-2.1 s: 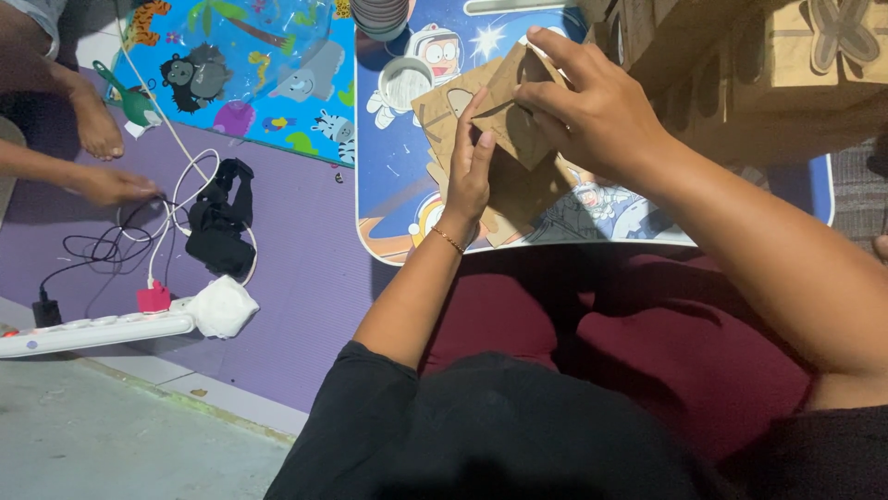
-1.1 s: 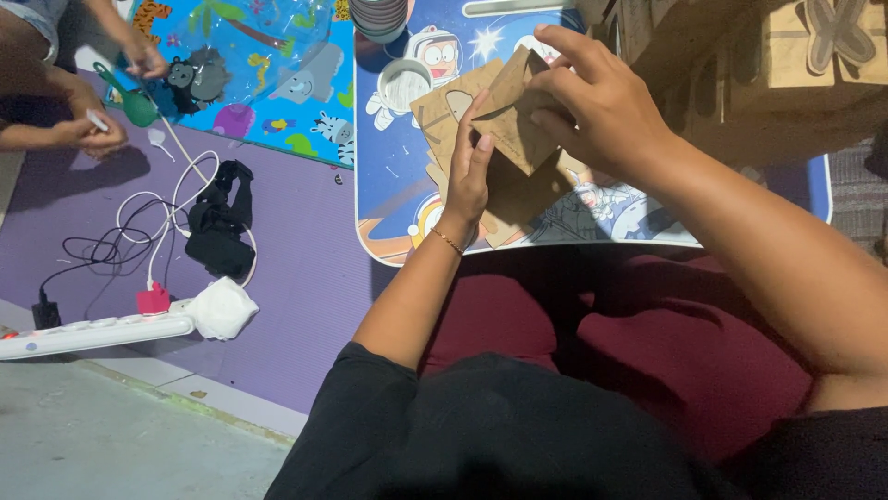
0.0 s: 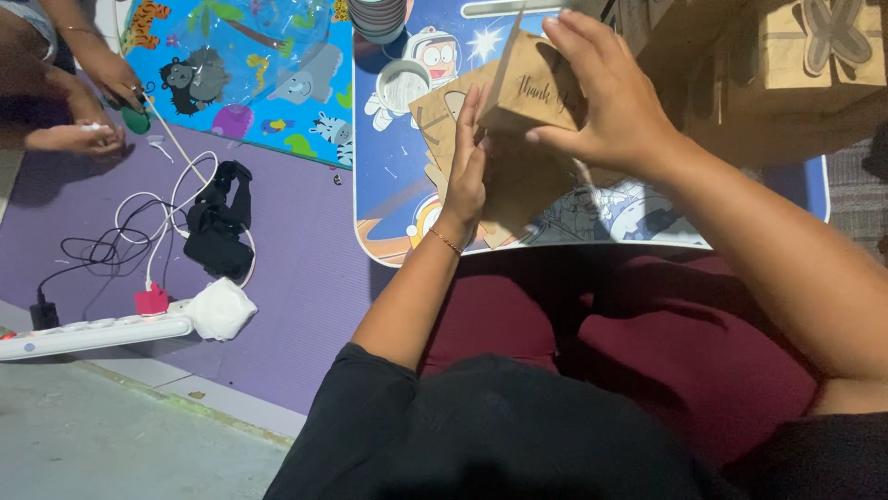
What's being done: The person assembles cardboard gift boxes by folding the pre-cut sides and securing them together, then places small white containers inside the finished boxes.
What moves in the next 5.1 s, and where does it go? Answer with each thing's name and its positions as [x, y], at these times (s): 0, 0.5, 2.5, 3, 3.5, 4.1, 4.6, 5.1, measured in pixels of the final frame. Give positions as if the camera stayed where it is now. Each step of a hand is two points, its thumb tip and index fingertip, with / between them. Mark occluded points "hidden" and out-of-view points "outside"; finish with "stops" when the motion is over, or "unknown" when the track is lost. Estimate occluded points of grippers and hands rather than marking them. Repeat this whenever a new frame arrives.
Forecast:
brown cardboard gift box: [531, 86] [485, 124] [422, 145] [417, 145] [418, 136] [491, 121] [495, 126] [487, 106]
small pale blue cup: hidden hidden hidden hidden [432, 73] [510, 111] [511, 127] [490, 114]
left hand: [483, 137]/[474, 88] [441, 125]/[471, 82] [379, 181]/[393, 151] [371, 180]/[389, 150] [377, 149]/[397, 119] [459, 124]/[474, 79] [454, 127]/[477, 98] [444, 107]/[472, 85]
right hand: [534, 136]/[548, 23] [489, 191]/[461, 132] unknown

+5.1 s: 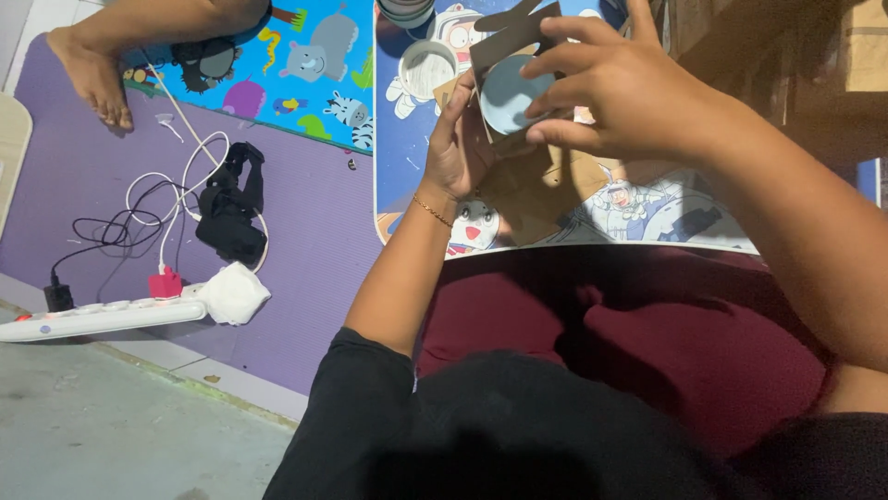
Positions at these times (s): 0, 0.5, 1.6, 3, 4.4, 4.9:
brown cardboard gift box: [511, 86] [514, 78] [507, 85] [518, 76] [527, 99] [505, 90]
left hand: [465, 86]/[496, 62] [478, 91]/[480, 61] [494, 97]/[479, 62] [512, 119]/[491, 58] [510, 120]/[491, 47] [471, 94]/[462, 39]
right hand: [534, 143]/[539, 122] [546, 121]/[553, 112] [548, 147]/[545, 129] [543, 95]/[563, 84] [560, 66]/[547, 62] [554, 103]/[529, 90]

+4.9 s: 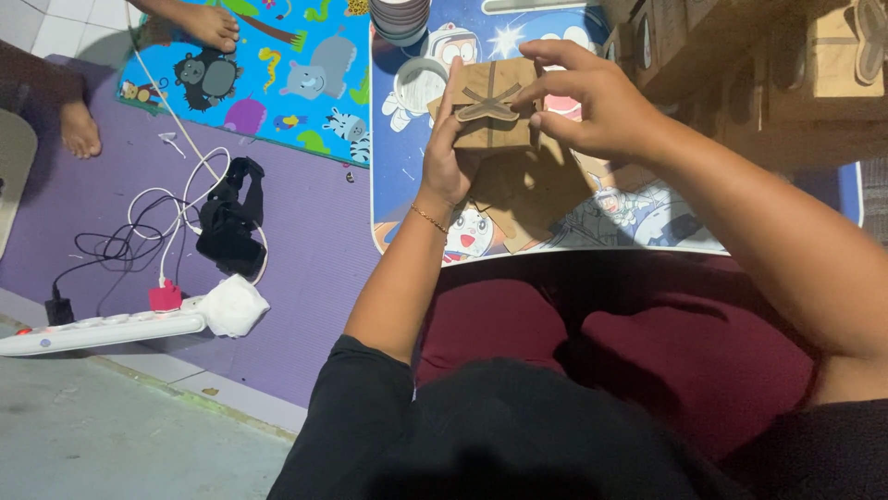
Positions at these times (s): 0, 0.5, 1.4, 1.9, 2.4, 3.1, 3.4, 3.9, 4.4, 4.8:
brown cardboard gift box: [495, 106] [496, 107] [511, 122] [513, 122] [521, 115] [552, 121] [551, 128] [557, 141] [564, 137] [596, 132]
brown cardboard gift box: [844, 58] [844, 58] [844, 58] [844, 58] [844, 58] [844, 58] [844, 58] [844, 58] [844, 58] outside
left hand: [463, 110]/[454, 58] [474, 112]/[458, 56] [494, 119]/[481, 64] [501, 117]/[488, 65] [504, 114]/[485, 64] [524, 134]/[499, 82] [521, 192]/[467, 84] [535, 202]/[519, 131] [541, 188]/[523, 118] [572, 188]/[555, 112]
right hand: [542, 117]/[517, 105] [527, 122]/[520, 115] [530, 131]/[521, 77] [558, 113]/[547, 62] [761, 65]/[765, 27] [586, 175]/[563, 95] [588, 169]/[563, 91] [644, 154]/[643, 56] [748, 153]/[712, 34] [745, 66]/[741, 56]

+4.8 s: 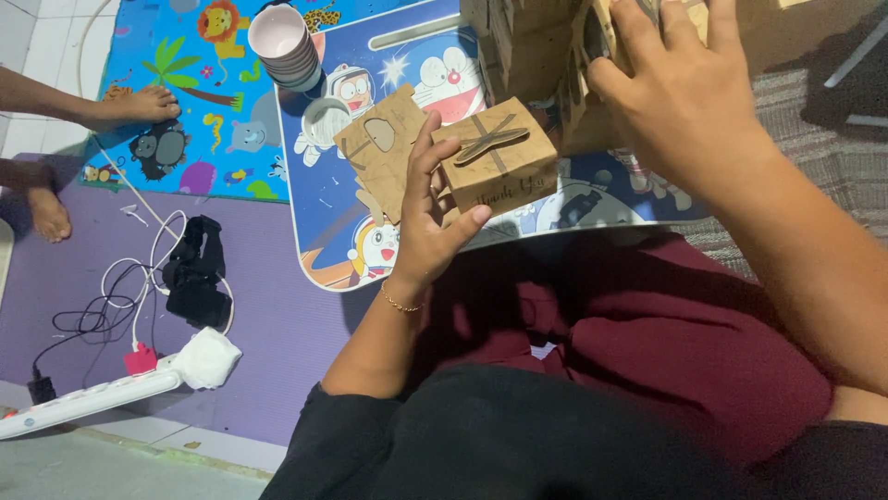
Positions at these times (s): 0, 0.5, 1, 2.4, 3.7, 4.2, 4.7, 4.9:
brown cardboard gift box: [495, 157] [568, 100] [619, 65] hidden hidden hidden hidden hidden
brown cardboard gift box: [652, 28] [743, 17] outside hidden hidden hidden hidden hidden
pre-cut brown cardboard box blank: [382, 142] [382, 142] [382, 142] [382, 142] [416, 105] [404, 97] [391, 122] [385, 117]
left hand: [486, 209]/[458, 146] [570, 171]/[537, 103] [648, 119]/[624, 39] [439, 205]/[418, 168] [376, 131]/[361, 105] [393, 135]/[337, 105] [417, 145]/[359, 97] [401, 141]/[419, 142]
right hand: [622, 75]/[614, 69] [758, 40]/[735, 29] [706, 33]/[692, 44] [631, 69]/outside [462, 89]/[453, 75] [461, 104]/[463, 107] [450, 134]/[459, 141] [454, 147]/[463, 139]

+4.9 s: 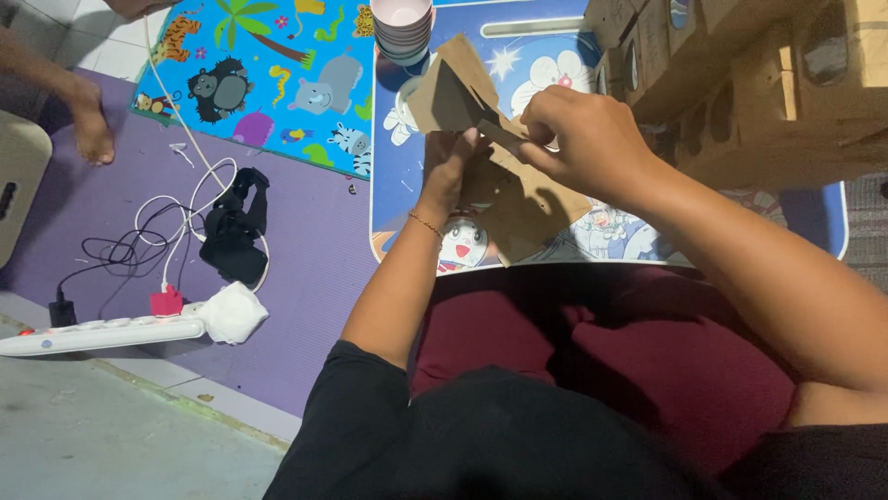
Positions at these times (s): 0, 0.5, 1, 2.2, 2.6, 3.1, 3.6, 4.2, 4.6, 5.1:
pre-cut brown cardboard box blank: [469, 100] [475, 97] [497, 86] [535, 143] [533, 168] [536, 155] [531, 145] [532, 160] [523, 139] [518, 124]
left hand: [478, 128]/[491, 133] [475, 137]/[488, 114] [457, 126]/[474, 114] [476, 171]/[524, 125] [496, 206]/[528, 136] [520, 200]/[510, 100] [515, 193]/[503, 102] [535, 211]/[521, 109] [511, 194]/[483, 94] [499, 176]/[469, 85]
right hand: [531, 144]/[545, 139] [509, 168]/[536, 157] [557, 104]/[572, 93] [582, 82]/[581, 82] [561, 119]/[559, 114] [545, 138]/[541, 113] [562, 150]/[543, 133] [535, 170]/[533, 133] [549, 133]/[535, 89] [557, 131]/[549, 51]

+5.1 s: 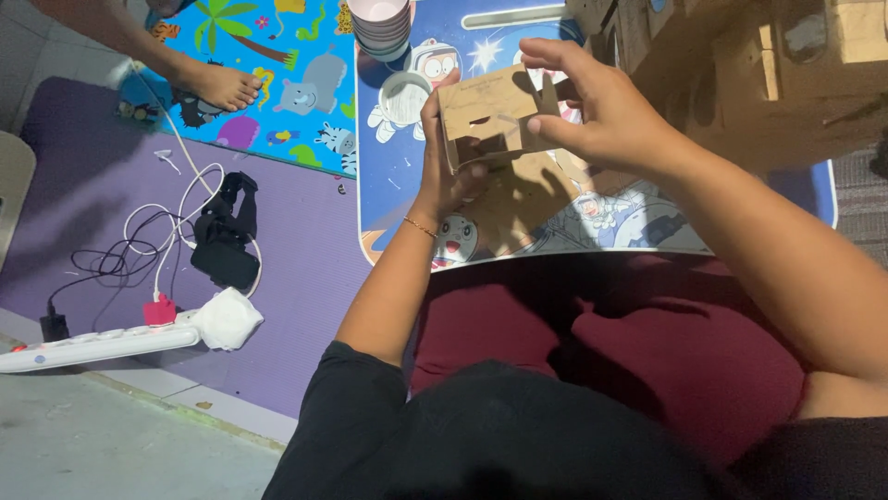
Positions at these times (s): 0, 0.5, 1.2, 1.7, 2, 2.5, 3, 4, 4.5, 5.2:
pre-cut brown cardboard box blank: [497, 118] [490, 118] [502, 118] [496, 123] [494, 124] [494, 126] [498, 133] [511, 136] [504, 155] [504, 173]
left hand: [479, 172]/[446, 81] [503, 160]/[432, 83] [440, 138]/[460, 84] [462, 142]/[461, 92] [460, 141]/[459, 90] [458, 138]/[457, 86] [464, 141]/[466, 95] [444, 125]/[467, 86] [438, 137]/[492, 96] [440, 150]/[491, 115]
right hand: [535, 124]/[523, 44] [525, 152]/[505, 65] [534, 163]/[513, 85] [545, 128]/[503, 120] [527, 138]/[506, 119] [540, 128]/[509, 122] [524, 145]/[511, 115] [521, 146]/[529, 26] [508, 167]/[508, 49] [524, 167]/[491, 77]

